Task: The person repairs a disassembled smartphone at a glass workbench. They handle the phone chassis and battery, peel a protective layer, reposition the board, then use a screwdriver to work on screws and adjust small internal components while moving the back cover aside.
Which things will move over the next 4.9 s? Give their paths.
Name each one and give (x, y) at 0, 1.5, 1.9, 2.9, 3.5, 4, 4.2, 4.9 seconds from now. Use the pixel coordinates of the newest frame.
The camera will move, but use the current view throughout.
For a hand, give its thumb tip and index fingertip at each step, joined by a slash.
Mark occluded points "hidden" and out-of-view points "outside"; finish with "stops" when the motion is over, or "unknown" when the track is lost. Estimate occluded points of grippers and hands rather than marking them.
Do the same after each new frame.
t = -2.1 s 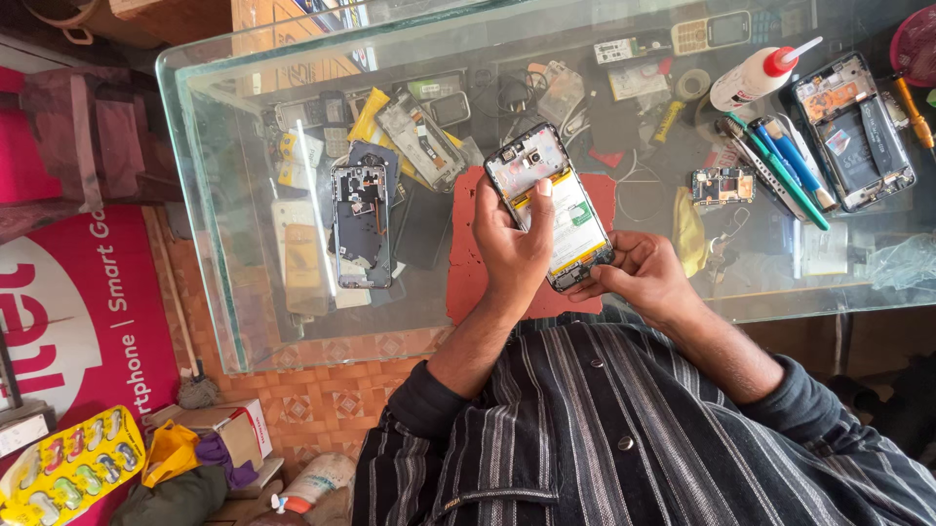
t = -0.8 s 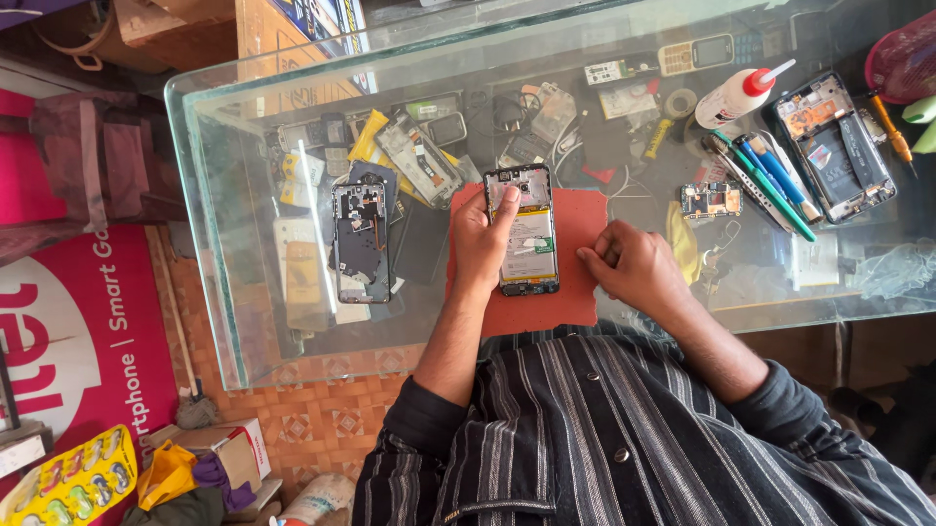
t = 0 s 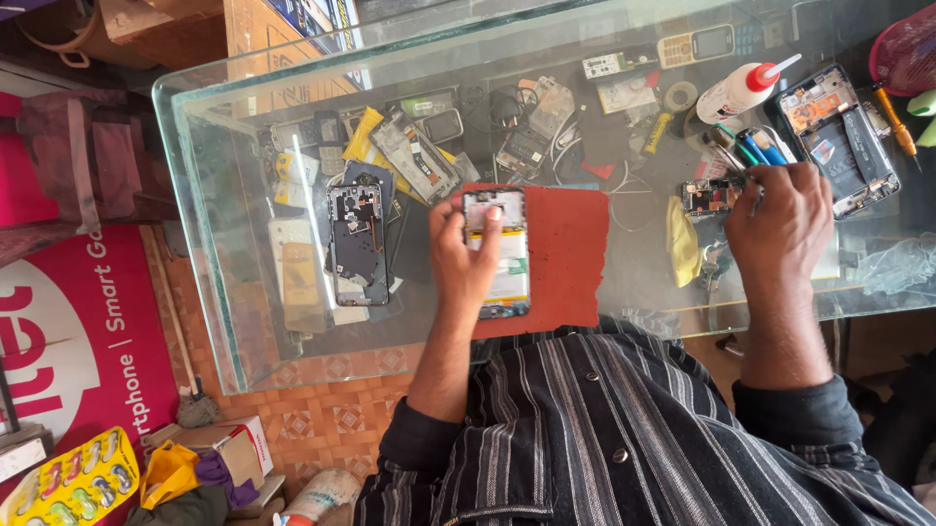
opened smartphone with yellow-edged battery: (499, 253) (541, 255) (541, 256) (532, 266) (567, 282) (573, 290) stops
green cleaning brush: (747, 155) (652, 206) (594, 207) (767, 191) stops
phone motherboard with copper patches: (709, 196) (709, 196) (709, 196) (697, 202) (640, 174) (603, 228) (597, 233) (592, 245)
left hand: (495, 211)/(483, 215) (540, 212)/(535, 217) (540, 213)/(534, 223) (537, 226)/(537, 230) (576, 243)/(580, 240) (592, 254)/(583, 251) (592, 259)/(582, 250) (573, 274)/(582, 249)
right hand: (759, 192)/(754, 187) (662, 223)/(674, 211) (618, 219)/(611, 209) (709, 224)/(709, 189) (670, 189)/(677, 169) (633, 227)/(629, 210) (631, 233)/(626, 214) (617, 241)/(620, 222)

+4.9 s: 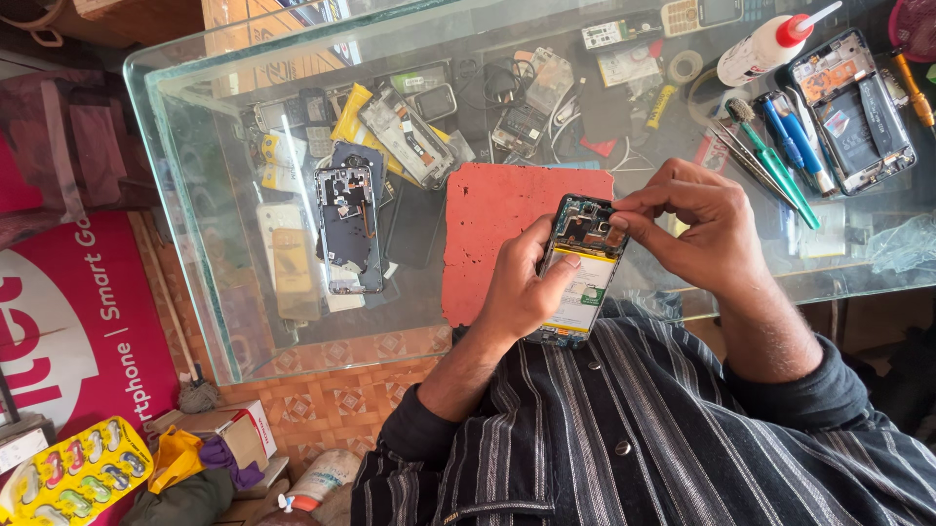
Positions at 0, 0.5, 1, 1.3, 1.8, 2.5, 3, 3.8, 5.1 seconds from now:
opened smartphone with yellow-edged battery: (578, 272) (579, 274) (579, 275) (582, 282) (586, 279) (582, 278) (585, 258) (597, 260) (601, 265)
phone motherboard with copper patches: (592, 226) (592, 227) (593, 229) (595, 244) (598, 243) (593, 242) (589, 220) (603, 224) (611, 235)
left hand: (573, 257)/(582, 231) (556, 228)/(580, 234) (563, 235)/(575, 244) (566, 246)/(568, 264) (563, 244)/(577, 252) (567, 245)/(575, 257) (561, 238)/(573, 238) (573, 243)/(581, 239) (580, 256)/(583, 250)
right hand: (619, 222)/(622, 202) (615, 219)/(620, 201) (616, 222)/(619, 202) (622, 237)/(619, 221) (640, 234)/(622, 224) (621, 241)/(619, 228) (586, 251)/(598, 210) (594, 254)/(609, 218) (614, 250)/(609, 216)

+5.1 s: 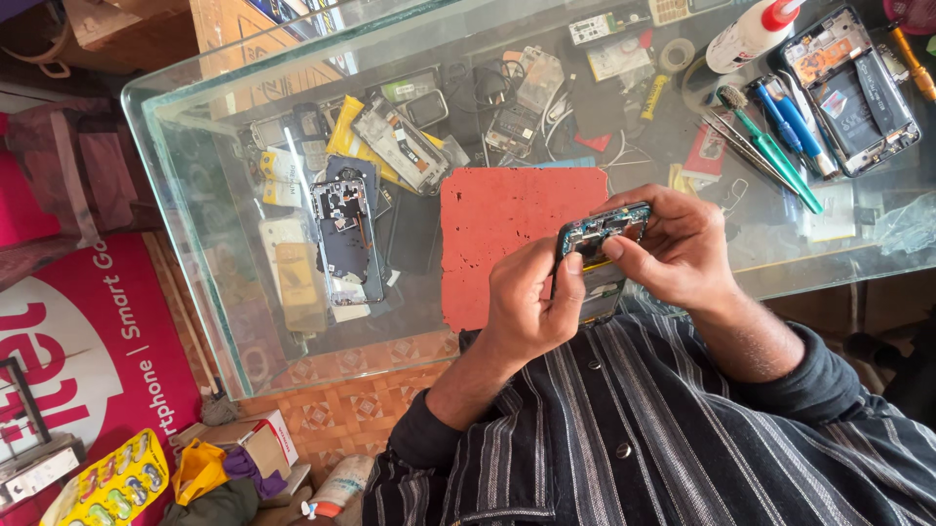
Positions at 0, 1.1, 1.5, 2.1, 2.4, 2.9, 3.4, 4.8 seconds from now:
opened smartphone with yellow-edged battery: (600, 263) (594, 262) (593, 262) (599, 258) (598, 256) (597, 265) (580, 257) (582, 258)
phone motherboard with copper patches: (605, 232) (593, 229) (595, 231) (604, 233) (600, 228) (597, 237) (576, 224) (575, 226)
left hand: (577, 255)/(580, 249) (564, 251)/(575, 238) (566, 254)/(573, 248) (573, 254)/(581, 246) (571, 251)/(579, 243) (565, 255)/(573, 247) (548, 251)/(559, 240) (551, 254)/(559, 255)
right hand: (613, 246)/(605, 212) (623, 260)/(601, 216) (612, 254)/(603, 237) (594, 261)/(592, 223) (592, 263)/(595, 233) (586, 269)/(595, 235) (614, 243)/(607, 218) (623, 233)/(617, 212)

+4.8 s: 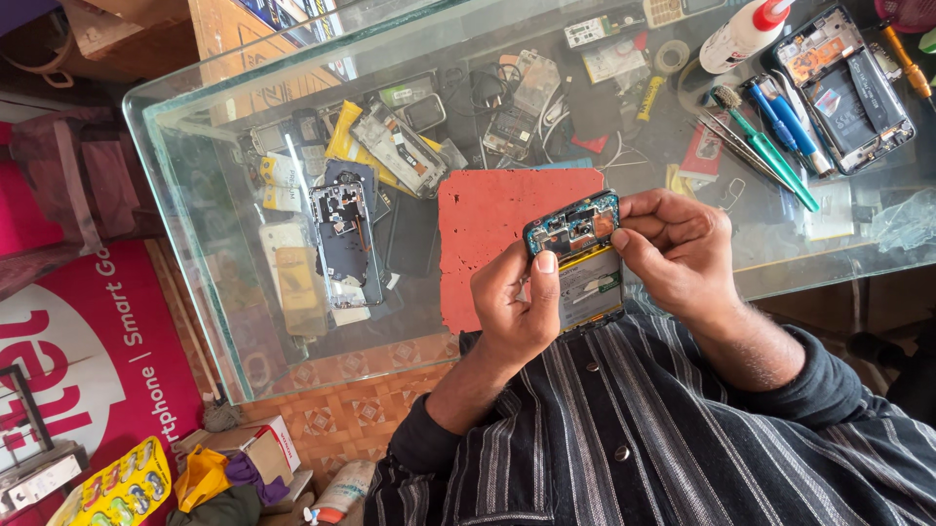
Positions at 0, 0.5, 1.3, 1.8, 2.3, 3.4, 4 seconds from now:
opened smartphone with yellow-edged battery: (579, 259) (581, 262) (580, 309) (593, 310) (601, 312) stops
phone motherboard with copper patches: (572, 226) (559, 216) (541, 271) (556, 274) (563, 275) stops
left hand: (548, 255)/(556, 256) (533, 243)/(549, 240) (571, 260)/(565, 246) (589, 265)/(573, 257) (598, 265)/(581, 256) (599, 266)/(582, 260) (596, 260)/(588, 255)
right hand: (621, 233)/(614, 212) (615, 239)/(604, 204) (605, 285)/(590, 266) (616, 275)/(605, 258) (622, 279)/(615, 268) (622, 281)/(614, 270) (630, 274)/(615, 263)

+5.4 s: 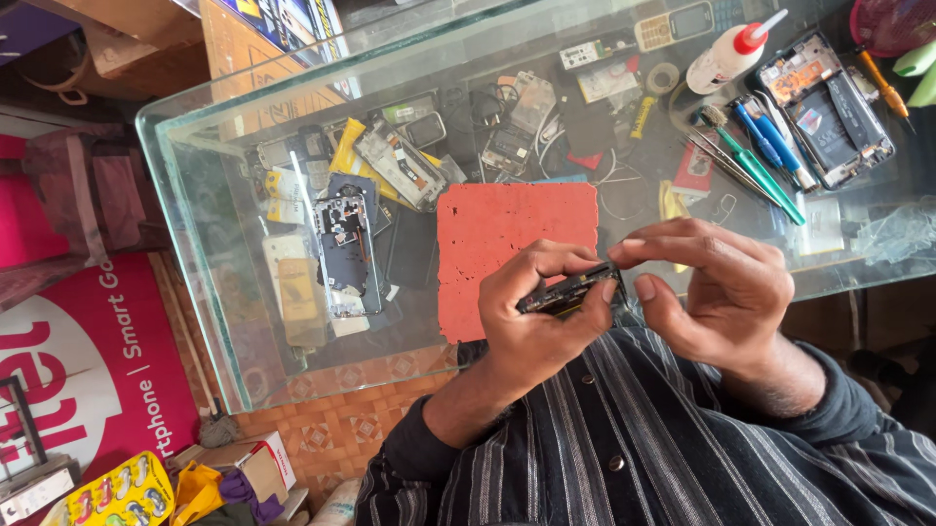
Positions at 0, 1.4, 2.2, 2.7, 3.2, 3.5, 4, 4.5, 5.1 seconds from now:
opened smartphone with yellow-edged battery: (575, 294) (588, 317) (593, 325) (593, 324) (595, 322) (594, 318) (593, 316) (590, 314) (564, 271)
phone motherboard with copper patches: (566, 295) (585, 323) (590, 330) (590, 329) (592, 326) (591, 322) (590, 320) (586, 319) (524, 235)
left hand: (609, 284)/(588, 265) (632, 303)/(599, 282) (633, 306)/(604, 290) (634, 304)/(605, 287) (636, 299)/(608, 283) (634, 297)/(606, 281) (634, 292)/(604, 278) (634, 292)/(603, 278) (543, 223)/(536, 209)
right hand: (643, 274)/(640, 244) (636, 294)/(630, 270) (643, 297)/(635, 275) (643, 295)/(632, 273) (641, 291)/(634, 272) (639, 288)/(632, 270) (640, 287)/(631, 268) (638, 281)/(631, 262) (611, 285)/(597, 258)

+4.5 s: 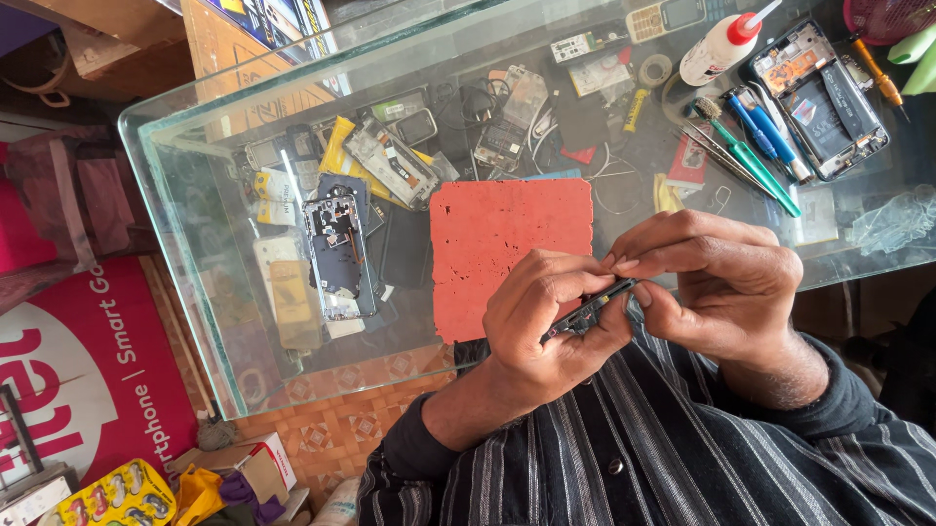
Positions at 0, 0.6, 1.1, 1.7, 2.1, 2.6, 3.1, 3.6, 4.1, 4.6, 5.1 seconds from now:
opened smartphone with yellow-edged battery: (586, 313) (560, 269) (551, 266) (561, 253) (562, 254) (548, 253) stops
phone motherboard with copper patches: (582, 319) (519, 233) (514, 219) hidden hidden hidden hidden hidden hidden hidden hidden
left hand: (630, 290)/(599, 277) (537, 221)/(530, 206) (493, 253)/(529, 210) (547, 213)/(543, 213) (555, 217)/(550, 212) (543, 216)/(537, 212) (542, 214)/(538, 212) (548, 204)/(541, 193) stops
right hand: (635, 279)/(627, 260) (607, 281)/(593, 254) (589, 261)/(570, 289) (584, 245)/(582, 248) (584, 248)/(586, 251) (568, 251)/(570, 252) (568, 248)/(576, 252) stops

